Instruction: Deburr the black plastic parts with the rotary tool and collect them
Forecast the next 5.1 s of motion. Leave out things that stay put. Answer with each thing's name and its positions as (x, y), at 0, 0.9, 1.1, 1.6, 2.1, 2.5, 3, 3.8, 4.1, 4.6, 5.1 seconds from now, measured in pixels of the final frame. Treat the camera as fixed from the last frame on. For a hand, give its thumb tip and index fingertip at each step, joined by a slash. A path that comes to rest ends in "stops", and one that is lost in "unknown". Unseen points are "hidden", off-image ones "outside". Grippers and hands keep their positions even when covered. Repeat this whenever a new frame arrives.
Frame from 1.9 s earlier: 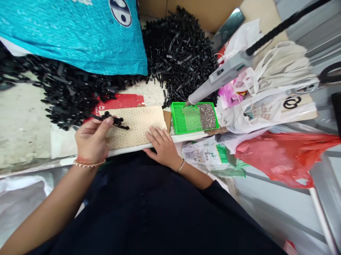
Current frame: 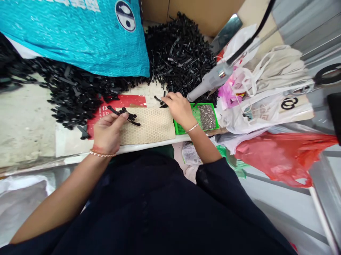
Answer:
grey corded rotary tool: (212, 81) (212, 81) (212, 81) (224, 93) (215, 85) (214, 86) (212, 86) (225, 84) (214, 85) (211, 87) (211, 87)
black plastic cross-shaped assembly: (125, 115) (127, 114) (127, 114) (163, 117) (170, 120) stops
left hand: (130, 113)/(122, 118) (131, 109)/(124, 117) (130, 112)/(123, 118) (169, 115)/(162, 117) (177, 119)/(168, 120) stops
right hand: (169, 102)/(162, 99) (173, 109)/(166, 103) (188, 122)/(185, 117) (202, 98)/(204, 88) (197, 86)/(193, 85) (198, 88)/(193, 91) (196, 89)/(192, 91) (212, 84)/(200, 83) (200, 82)/(187, 86) (196, 83)/(185, 88) (196, 88)/(187, 90)

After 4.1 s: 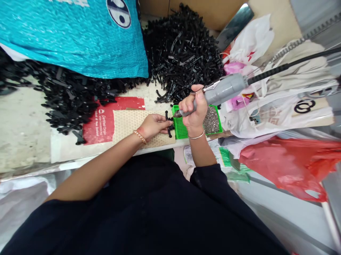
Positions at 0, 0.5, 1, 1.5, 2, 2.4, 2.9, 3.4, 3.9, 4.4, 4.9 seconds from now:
grey corded rotary tool: (216, 94) (212, 96) (211, 97) (205, 96) (227, 94) (216, 92) (213, 91) (233, 96) (214, 107) (212, 108) (210, 112)
right hand: (201, 86)/(187, 89) (197, 87)/(185, 91) (196, 92)/(187, 93) (185, 94)/(180, 98) (207, 88)/(200, 87) (202, 88)/(199, 89) (198, 89)/(196, 89) (220, 88)/(210, 89) (202, 97)/(190, 103) (200, 100)/(190, 104) (192, 108)/(188, 108)

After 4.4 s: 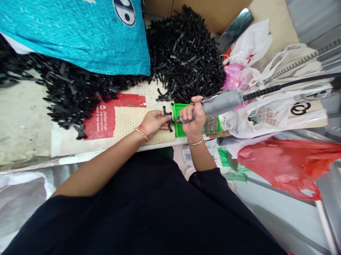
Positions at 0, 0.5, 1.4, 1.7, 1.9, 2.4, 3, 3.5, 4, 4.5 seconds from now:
grey corded rotary tool: (213, 106) (210, 109) (208, 105) (221, 90) (214, 88) (212, 88) (212, 89) (211, 96) (209, 96) (207, 97)
left hand: (175, 116)/(167, 119) (173, 117)/(167, 119) (174, 117)/(168, 120) (173, 119)/(168, 118) (172, 123)/(169, 119) stops
right hand: (202, 98)/(191, 102) (193, 105)/(189, 105) (191, 105)/(185, 102) (212, 83)/(206, 84) (202, 84)/(198, 84) (199, 85)/(196, 85) (202, 85)/(199, 85) (198, 88)/(187, 90) (196, 90)/(187, 91) (192, 91)/(186, 94)

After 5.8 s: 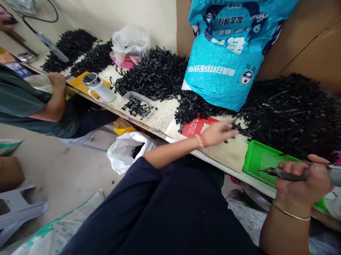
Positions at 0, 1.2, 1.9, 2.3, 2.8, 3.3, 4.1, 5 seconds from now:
grey corded rotary tool: (320, 175) (299, 116) stops
black plastic arm piece: hidden hidden hidden (167, 93) (180, 117) (202, 124) (213, 127) (216, 129)
curved black plastic arm piece: hidden hidden hidden hidden hidden hidden (222, 135) (231, 131)
left hand: (236, 134)/(236, 126) (160, 112)/(162, 112) (165, 104)/(167, 105) (168, 96)/(169, 96) (181, 116)/(184, 118) (202, 127)/(201, 127) (217, 130)/(210, 130) (216, 131)/(216, 131)

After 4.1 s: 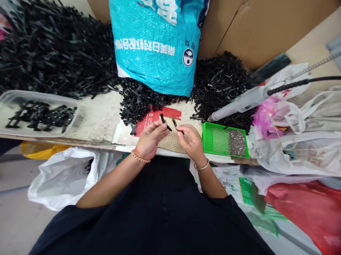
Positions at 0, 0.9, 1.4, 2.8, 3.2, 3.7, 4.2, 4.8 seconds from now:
black plastic arm piece: (165, 123) (170, 122) (173, 125) (152, 128) (163, 137) (173, 135) stops
curved black plastic arm piece: (177, 127) (185, 120) (180, 131) (156, 136) (165, 142) (174, 145) (177, 145) (175, 142)
small black plastic connector: hidden hidden hidden (155, 103) (171, 126) (179, 123) stops
left hand: (170, 125)/(163, 125) (171, 124)/(171, 124) (174, 125)/(172, 129) (153, 127)/(155, 131) (168, 137)/(167, 139) (175, 139)/(172, 140) (178, 140)/(175, 140) (178, 135)/(173, 137)
right hand: (180, 132)/(176, 129) (184, 127)/(184, 120) (177, 132)/(173, 129) (154, 109)/(153, 103) (164, 129)/(166, 122) (175, 129)/(174, 118) (177, 128)/(175, 121) (177, 133)/(175, 121)

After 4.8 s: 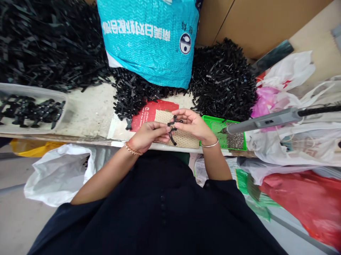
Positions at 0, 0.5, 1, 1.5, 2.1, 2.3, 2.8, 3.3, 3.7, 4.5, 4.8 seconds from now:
grey corded rotary tool: (264, 122) (264, 122) (264, 122) (264, 122) (264, 122) (261, 102) (250, 107) (246, 105) (244, 105) (248, 106) (244, 106)
black plastic arm piece: (171, 127) (169, 124) (160, 119) (174, 121) (184, 120) (193, 122) (194, 124) stops
curved black plastic arm piece: (172, 137) (169, 134) (168, 129) (182, 127) (185, 126) (193, 130) stops
small black plastic connector: (176, 119) (174, 117) (167, 115) (178, 118) (186, 117) (196, 121) stops
left hand: (175, 129)/(170, 131) (173, 127)/(167, 127) (168, 124)/(163, 120) (182, 124)/(175, 125) (188, 121)/(185, 122) (196, 124)/(194, 124) (201, 127)/(194, 127) stops
right hand: (173, 126)/(172, 115) (171, 123)/(171, 112) (167, 123)/(166, 113) (179, 129)/(180, 119) (231, 130)/(268, 125) (237, 107)/(253, 97) (231, 102)/(228, 102) (229, 102)/(225, 102) (226, 103)/(223, 102) (229, 99)/(222, 97) (228, 99)/(220, 98)

